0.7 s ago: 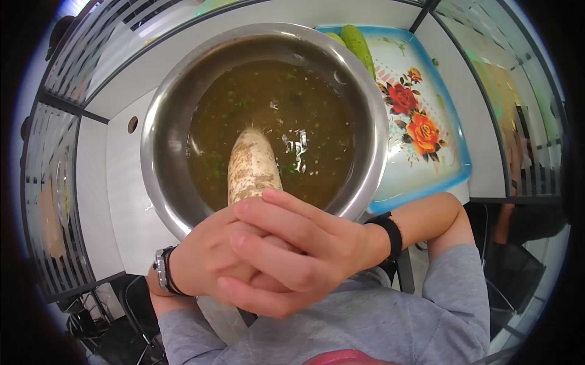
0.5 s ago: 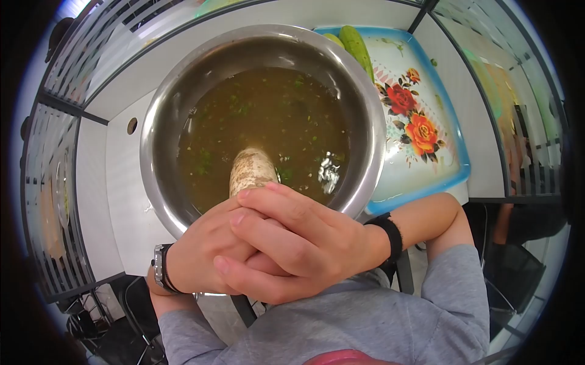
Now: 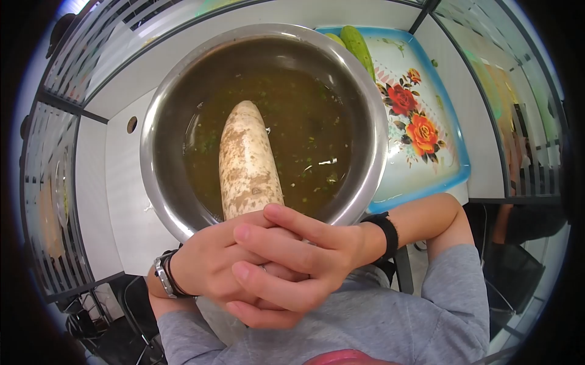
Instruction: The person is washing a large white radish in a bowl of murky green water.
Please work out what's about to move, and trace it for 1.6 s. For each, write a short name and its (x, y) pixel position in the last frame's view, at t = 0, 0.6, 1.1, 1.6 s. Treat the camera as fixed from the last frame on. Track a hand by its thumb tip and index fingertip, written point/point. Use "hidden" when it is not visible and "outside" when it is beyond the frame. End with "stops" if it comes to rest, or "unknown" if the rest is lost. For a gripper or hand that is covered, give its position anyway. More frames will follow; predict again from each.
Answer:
large white radish: (250, 182) (252, 185) (256, 180) (254, 171)
left hand: (255, 231)/(237, 237) (286, 266)/(302, 248) (280, 262)/(303, 232) (291, 271)/(319, 251)
right hand: (244, 285)/(232, 289) (246, 276)/(233, 280) (251, 261)/(228, 252) (250, 285)/(224, 305)

